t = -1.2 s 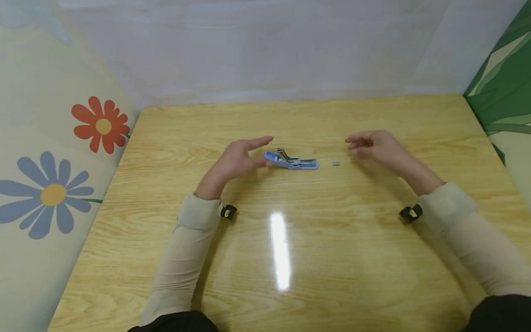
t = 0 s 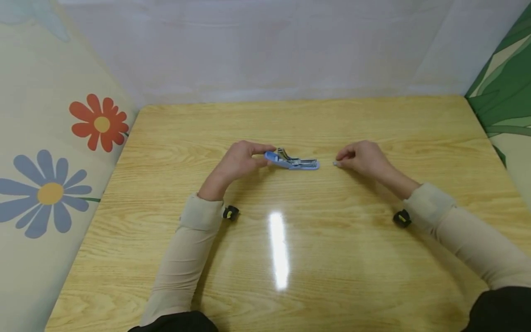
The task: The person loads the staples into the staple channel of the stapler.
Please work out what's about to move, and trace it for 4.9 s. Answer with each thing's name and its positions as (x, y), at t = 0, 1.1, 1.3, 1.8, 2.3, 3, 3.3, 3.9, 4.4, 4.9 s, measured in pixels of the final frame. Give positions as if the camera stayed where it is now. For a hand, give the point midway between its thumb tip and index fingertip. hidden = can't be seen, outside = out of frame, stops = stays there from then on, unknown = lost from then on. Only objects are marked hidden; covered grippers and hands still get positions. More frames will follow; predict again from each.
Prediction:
short silver strip of staples: (336, 163) (342, 148) (345, 142) (338, 141) (326, 143) (314, 153) (311, 157) (308, 159) stops
right hand: (319, 162) (323, 150) (324, 144) (316, 140) (305, 142) (293, 152) (291, 158) (290, 159) stops

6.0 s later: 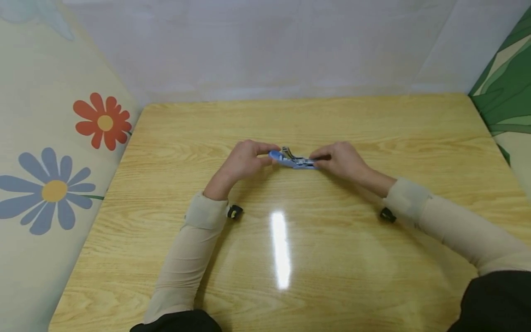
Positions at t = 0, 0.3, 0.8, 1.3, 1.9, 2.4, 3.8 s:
small blue stapler: (297, 162) (298, 162) (298, 162) (299, 161) (305, 160) (308, 159) (313, 160)
left hand: (262, 154) (262, 154) (263, 154) (265, 153) (283, 147) (290, 152) (291, 164)

